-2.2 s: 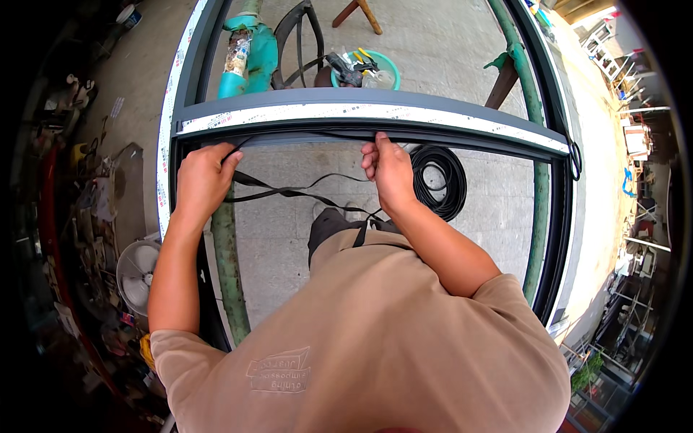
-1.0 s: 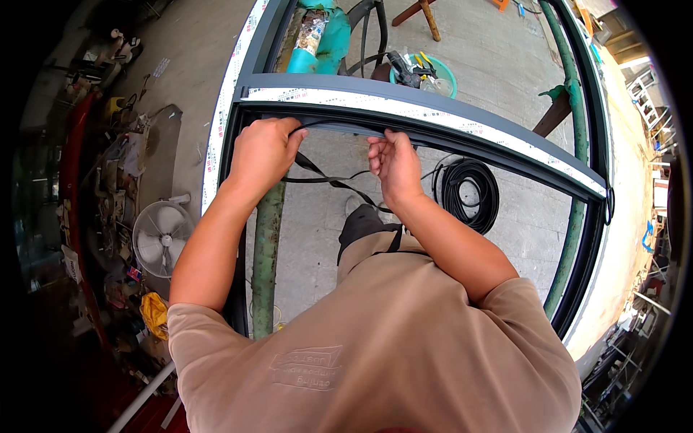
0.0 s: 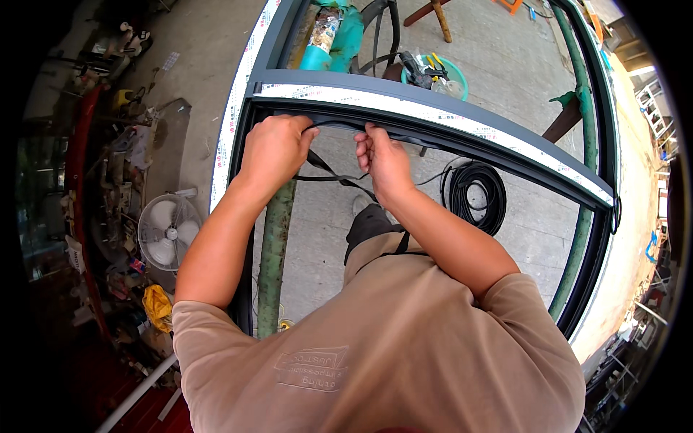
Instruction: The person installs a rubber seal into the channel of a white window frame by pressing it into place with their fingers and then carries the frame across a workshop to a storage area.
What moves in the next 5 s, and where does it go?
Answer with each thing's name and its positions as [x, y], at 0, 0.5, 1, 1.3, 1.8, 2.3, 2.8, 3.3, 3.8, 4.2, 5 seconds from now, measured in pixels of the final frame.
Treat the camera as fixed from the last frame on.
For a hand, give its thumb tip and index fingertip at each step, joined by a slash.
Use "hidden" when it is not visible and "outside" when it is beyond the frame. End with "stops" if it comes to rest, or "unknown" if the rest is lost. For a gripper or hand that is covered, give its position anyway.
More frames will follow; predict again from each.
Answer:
black rubber seal strip: [339, 123] [332, 123] [324, 125] [338, 125] [380, 134] [399, 135] [403, 135] [340, 127] [327, 129] [332, 132] [324, 138]
left hand: [314, 133]/[305, 130] [312, 132]/[303, 129] [311, 135]/[302, 131] [310, 135]/[300, 131] [306, 138]/[298, 132] [300, 131]/[292, 136] [302, 133]/[293, 136] [310, 135]/[301, 131] [315, 144]/[323, 139] [327, 155]/[326, 147] [320, 145]/[321, 154]
right hand: [369, 123]/[357, 140] [358, 124]/[350, 142] [345, 121]/[337, 138] [375, 127]/[363, 143] [470, 151]/[446, 159] [485, 156]/[462, 163] [489, 158]/[471, 166] [468, 164]/[449, 177] [315, 190]/[323, 165] [345, 186]/[343, 180] [513, 235]/[511, 243]

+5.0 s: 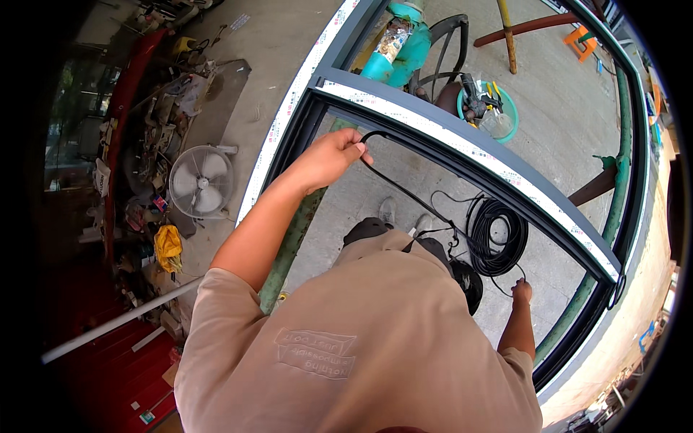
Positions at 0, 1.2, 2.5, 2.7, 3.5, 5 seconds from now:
black rubber seal strip: [370, 136] [335, 126] [333, 164] [333, 163] [331, 117] [348, 159]
left hand: [364, 147]/[363, 154] [318, 128]/[329, 137] [317, 115]/[311, 115] [317, 114]/[310, 114] [309, 123]/[311, 123] [299, 121]/[296, 112]
right hand: [520, 277]/[516, 284] [328, 173]/[328, 190] [367, 152]/[357, 167] [369, 157]/[359, 171] [346, 120]/[343, 130] [407, 199]/[397, 201]

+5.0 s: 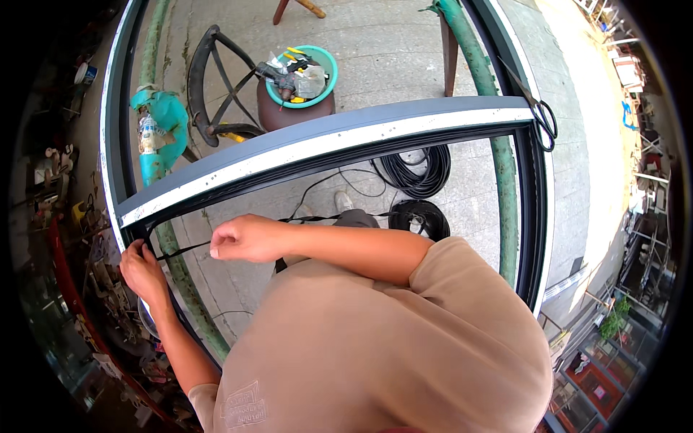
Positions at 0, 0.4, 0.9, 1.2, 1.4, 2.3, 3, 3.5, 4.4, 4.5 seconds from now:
black rubber seal strip: [173, 253] [168, 260] [164, 228] [169, 222] [171, 220] [175, 218] [173, 223] [184, 212] stops
black-handled scissors: [536, 106] [528, 90] [549, 108] [527, 109] [338, 196] [217, 251] [210, 254] [231, 247] [417, 208] [408, 211]
left hand: [142, 248]/[137, 243] [148, 252]/[145, 249] [167, 252]/[167, 249] [177, 247]/[178, 242] [183, 246]/[182, 241] [184, 249]/[174, 240] [185, 249]/[175, 240] [230, 245]/[221, 238] [177, 223]/[189, 214] [175, 222]/[189, 214]
right hand: [215, 252]/[224, 251] [537, 102]/[541, 91] [552, 120]/[556, 109] [527, 126]/[533, 115] [369, 216]/[360, 204] [242, 256]/[241, 246] [239, 257]/[240, 250] [255, 257]/[253, 243] [441, 217]/[447, 208] [433, 218]/[439, 209]

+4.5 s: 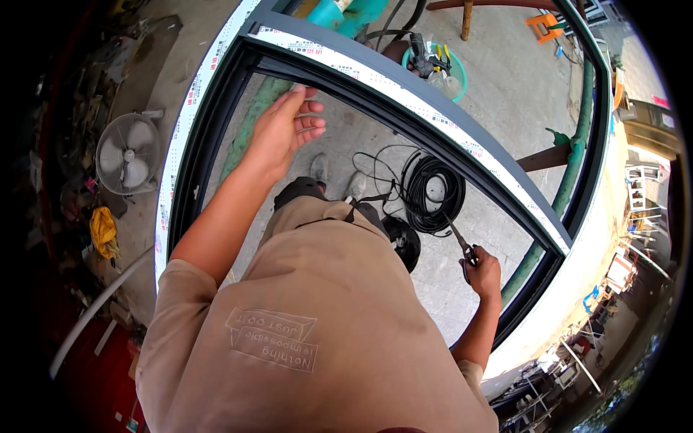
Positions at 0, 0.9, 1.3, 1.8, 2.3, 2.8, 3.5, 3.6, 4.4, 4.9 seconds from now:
black rubber seal strip: [319, 89] [299, 84] [324, 98] [337, 102] [343, 92] [294, 55] [299, 54] [294, 54] [307, 58] [304, 59]
black-handled scissors: [465, 247] [565, 263] [563, 267] [569, 249] [564, 255] stops
left hand: [301, 89]/[315, 94] [274, 73]/[279, 81] [307, 103]/[301, 116] [334, 136]/[329, 126] [346, 128]/[343, 119] [368, 120]/[373, 107] [372, 118]/[378, 102] [371, 117]/[378, 101] stops
right hand: [465, 262]/[473, 259] [556, 266]/[560, 270] [556, 273]/[562, 274] [571, 263]/[578, 255] [353, 126]/[344, 107] [288, 80]/[276, 63] [295, 82]/[280, 62] [292, 82]/[279, 61] [306, 88]/[293, 65] [301, 87]/[294, 68]

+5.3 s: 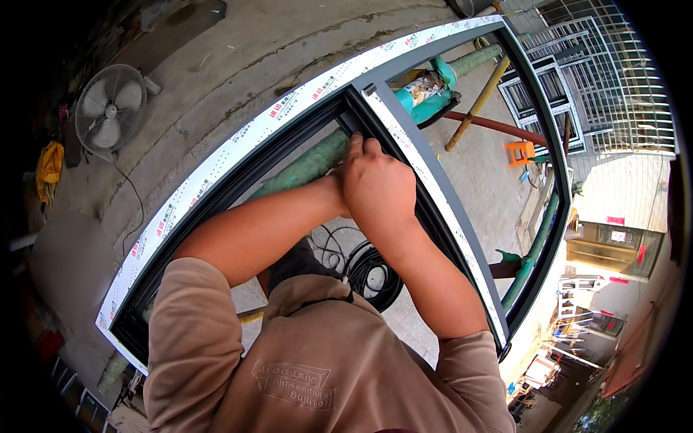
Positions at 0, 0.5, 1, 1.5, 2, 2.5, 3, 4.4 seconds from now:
black rubber seal strip: [355, 131] [356, 140] [362, 146] [368, 159] [363, 161] [358, 164] [367, 172] [362, 170]
left hand: [374, 199]/[387, 183] [368, 203]/[378, 185] [366, 206]/[371, 190] [359, 212]/[359, 202] [354, 210]/[353, 201] [343, 203]/[343, 197] [347, 204]/[347, 199] [339, 203]/[341, 196]
right hand: [361, 166]/[361, 138] [365, 183]/[365, 148] [366, 193]/[371, 155] [371, 195]/[378, 162] [374, 212]/[376, 169] [363, 203]/[370, 160] [365, 213]/[377, 169] [358, 206]/[369, 158]

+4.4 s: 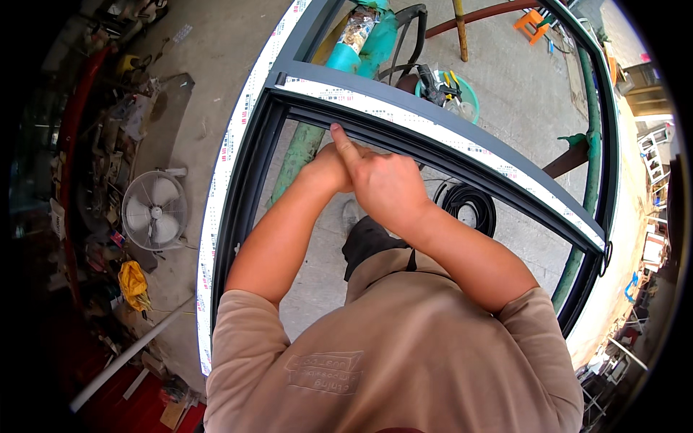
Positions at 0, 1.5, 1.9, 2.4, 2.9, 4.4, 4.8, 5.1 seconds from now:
black rubber seal strip: [357, 136] [487, 191] [484, 188] [484, 190] [475, 183] hidden hidden hidden
white and grey window frame: [460, 144] [460, 144] [460, 144] [460, 144] [460, 144] [420, 110] [409, 153] [413, 149]
left hand: [363, 175]/[364, 168] [380, 165]/[381, 166] [358, 132]/[358, 148] [356, 133]/[354, 143] [381, 143]/[379, 153] [212, 381]/[208, 380] [200, 371]/[204, 363] [201, 366]/[203, 355]
right hand: [365, 174]/[342, 127] [543, 229]/[531, 231] [544, 227]/[538, 230] [543, 227]/[538, 232] [544, 227]/[536, 234] [210, 143]/[222, 128] [204, 141]/[214, 128] [202, 140]/[212, 124]

